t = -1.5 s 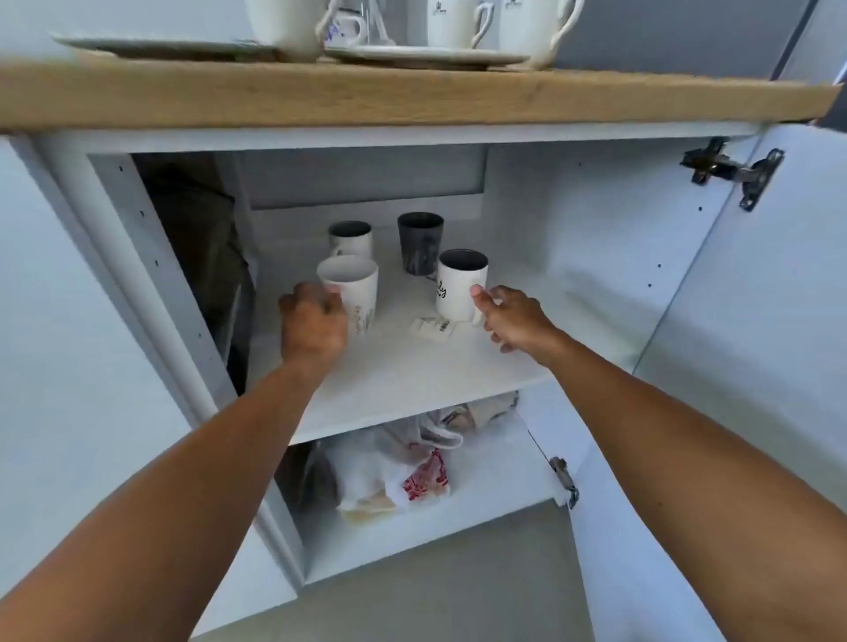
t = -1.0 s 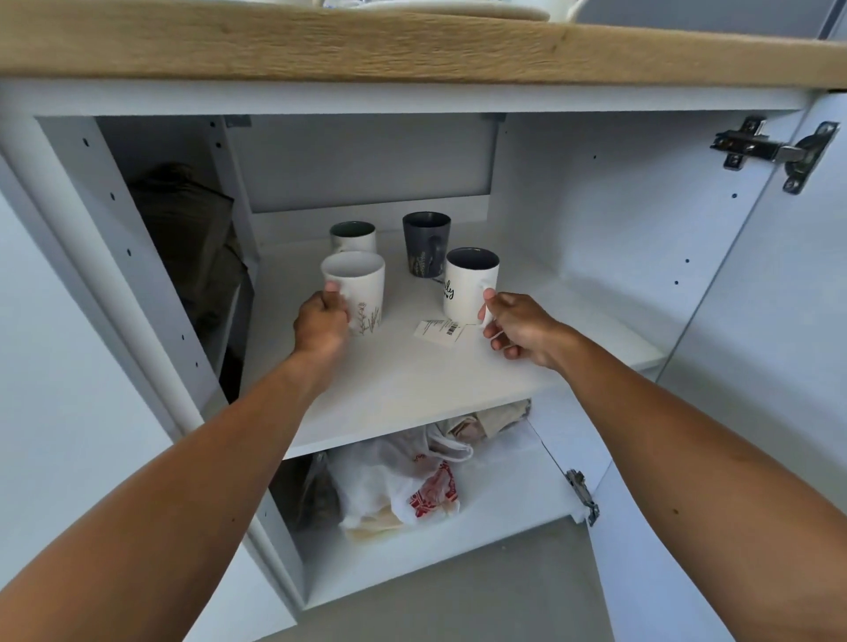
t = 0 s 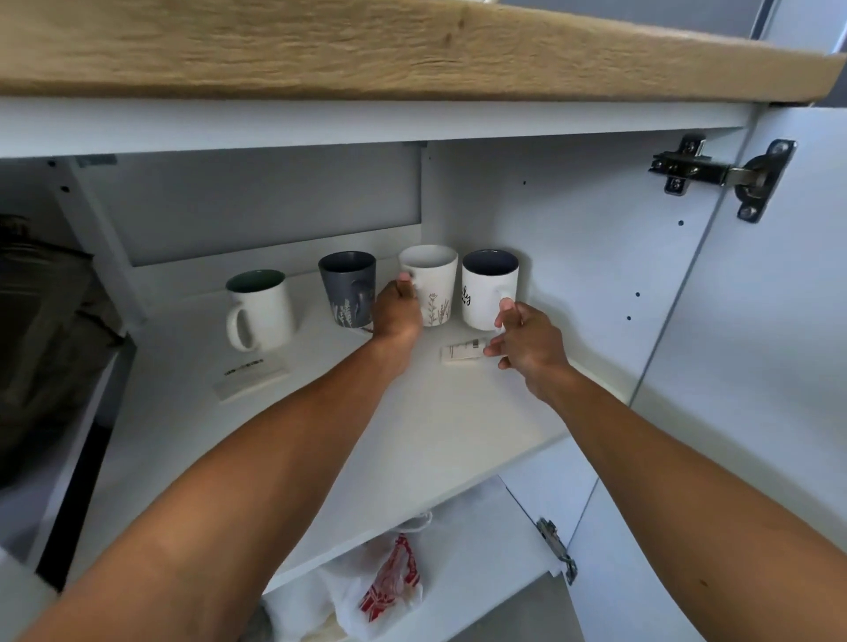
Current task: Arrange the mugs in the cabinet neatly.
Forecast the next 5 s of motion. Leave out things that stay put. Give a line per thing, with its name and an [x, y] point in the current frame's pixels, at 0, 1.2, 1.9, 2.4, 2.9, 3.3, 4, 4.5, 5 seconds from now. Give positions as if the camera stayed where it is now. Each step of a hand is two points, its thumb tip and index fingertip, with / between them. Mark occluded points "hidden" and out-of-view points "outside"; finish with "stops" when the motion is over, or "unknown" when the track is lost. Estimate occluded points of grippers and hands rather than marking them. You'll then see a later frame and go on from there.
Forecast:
white mug with plant pattern: [429, 283] [439, 266] stops
white mug with green interior: [261, 308] [261, 308] [261, 308] [261, 308] [261, 308] [255, 309] [269, 301] [385, 309] [499, 326]
dark gray mug: [348, 287] [348, 287] [348, 287] [348, 287] [348, 287] [342, 289] [374, 307] [511, 340] [584, 348]
left hand: [400, 272]/[422, 295] [409, 256]/[427, 276] [403, 279]/[412, 291] [392, 363]/[389, 343] [291, 381]/[268, 346] [233, 312]/[220, 321] [243, 309]/[252, 322] [352, 302]/[358, 333] [468, 318]/[471, 342]
right hand: [508, 298]/[500, 327] [464, 287]/[455, 313] [446, 323]/[474, 311] [433, 397]/[465, 340] [376, 388]/[404, 327] [342, 306]/[364, 310] [396, 301]/[393, 336] [532, 336]/[512, 380] [602, 351]/[579, 391]

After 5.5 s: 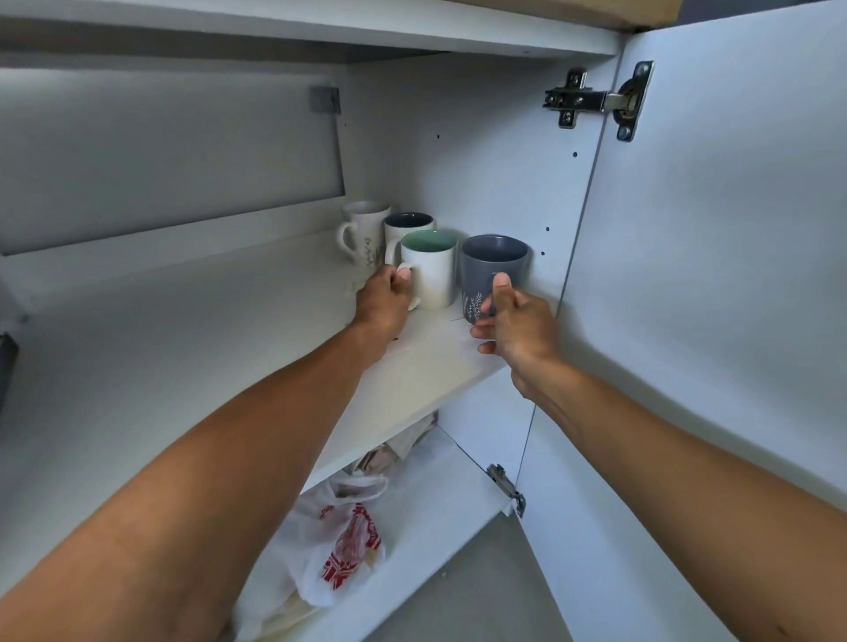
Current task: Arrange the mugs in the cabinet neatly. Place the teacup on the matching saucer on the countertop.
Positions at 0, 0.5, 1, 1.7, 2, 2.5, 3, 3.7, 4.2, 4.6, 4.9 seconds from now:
left hand: [402, 267]/[405, 290] [406, 262]/[414, 277] [367, 305]/[373, 300] [303, 493]/[275, 414] unknown
right hand: [500, 273]/[483, 311] [470, 275]/[461, 315] [447, 324]/[478, 315] [451, 487]/[508, 377] unknown

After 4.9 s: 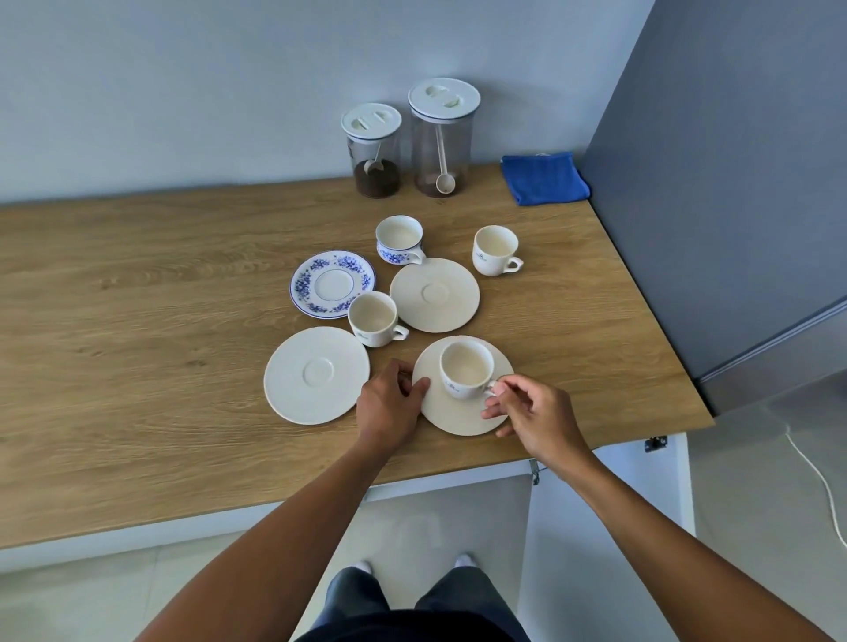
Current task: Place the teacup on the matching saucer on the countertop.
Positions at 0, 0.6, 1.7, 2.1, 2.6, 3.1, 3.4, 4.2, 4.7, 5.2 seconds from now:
white teacup with logo: [375, 319] [375, 319] [374, 319] [322, 338] [306, 360] stops
blue floral teacup: [400, 240] [400, 240] [400, 240] [400, 240] [400, 240] [400, 240] [400, 240] [398, 238] [357, 242] [327, 270]
left hand: [425, 376]/[412, 374] [414, 381]/[403, 380] [271, 387]/[265, 386] [271, 386]/[263, 386] [272, 385]/[264, 384] [263, 379]/[260, 381] [257, 352]/[253, 351] [299, 291]/[293, 288] stops
right hand: [500, 387]/[491, 390] [498, 389]/[500, 374] [400, 335]/[404, 335] [354, 353]/[355, 350] [337, 373]/[344, 374] [337, 393]/[341, 359] [367, 353]/[368, 324] [413, 252]/[416, 260] [379, 259]/[375, 265] [351, 285]/[350, 293]

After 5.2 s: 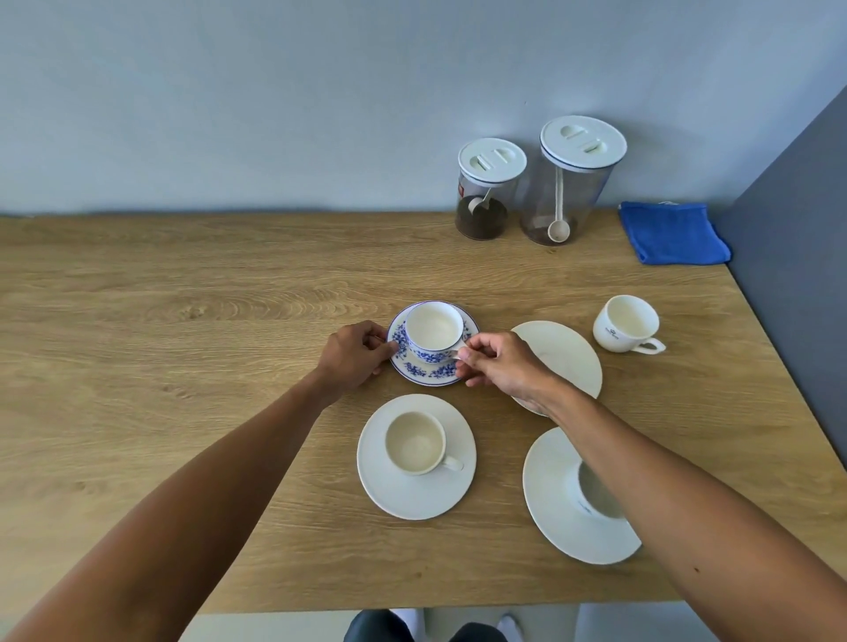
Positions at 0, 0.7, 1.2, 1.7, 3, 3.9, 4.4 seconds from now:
white teacup with logo: [626, 324] [626, 324] [626, 324] [625, 323] [558, 352] stops
left hand: [396, 346]/[390, 345] [381, 335]/[376, 334] [499, 302]/[486, 295] [520, 367]/[496, 342] [521, 381]/[502, 366] [541, 416]/[517, 368] [549, 484]/[538, 427]
right hand: [460, 352]/[457, 361] [482, 348]/[492, 340] [619, 334]/[623, 332] [658, 341]/[652, 346] [595, 378]/[594, 387] [619, 420]/[624, 370] [638, 485]/[641, 423]

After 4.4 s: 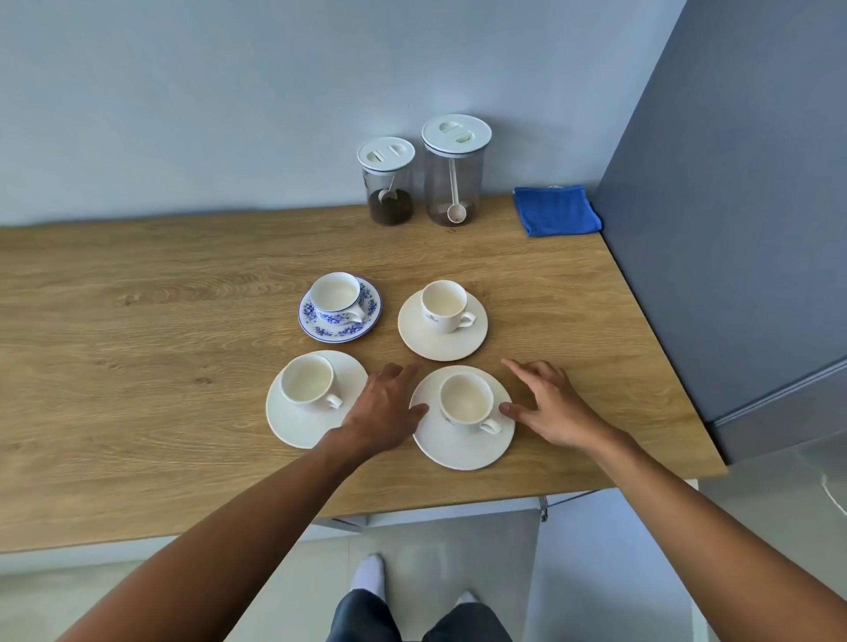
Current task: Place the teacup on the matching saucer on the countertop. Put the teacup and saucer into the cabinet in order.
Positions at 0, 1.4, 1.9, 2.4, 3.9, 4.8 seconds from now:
white teacup with logo: [466, 401] [421, 500] outside [434, 589] [461, 350] [459, 367]
white saucer: [462, 418] [418, 521] outside [428, 604] [460, 366] [456, 384]
left hand: [425, 408]/[420, 365] [386, 544]/[370, 461] outside/[344, 620] [409, 613]/[407, 546] [451, 367]/[438, 342] [444, 413]/[428, 374]
right hand: [500, 403]/[507, 355] [443, 552]/[471, 462] outside [443, 627]/[476, 568] [470, 367]/[487, 347] [476, 399]/[484, 376]

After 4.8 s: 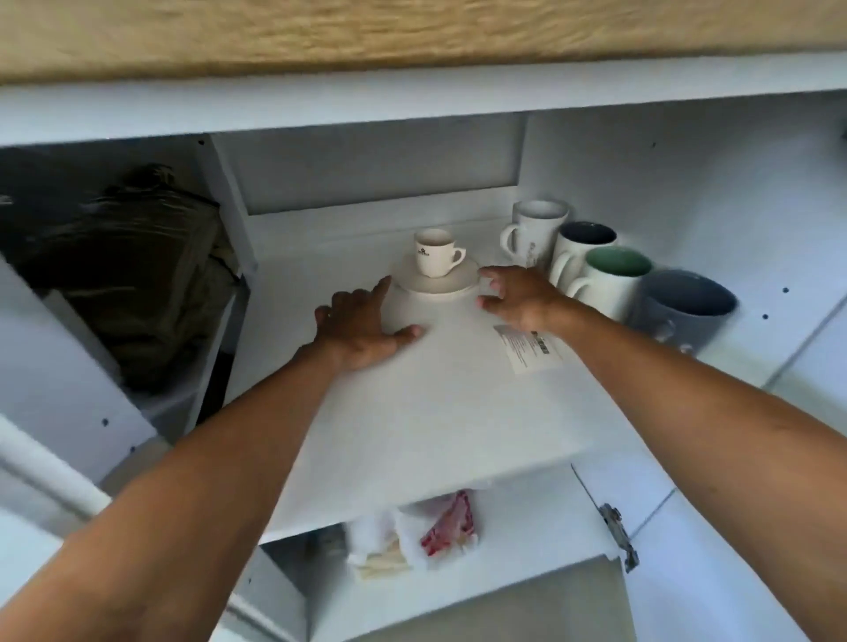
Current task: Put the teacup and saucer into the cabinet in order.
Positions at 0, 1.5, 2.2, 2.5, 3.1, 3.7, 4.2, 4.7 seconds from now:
white teacup with logo: outside outside outside outside outside hidden [322, 565] [408, 366]
white saucer: outside outside outside outside outside hidden outside [408, 409]

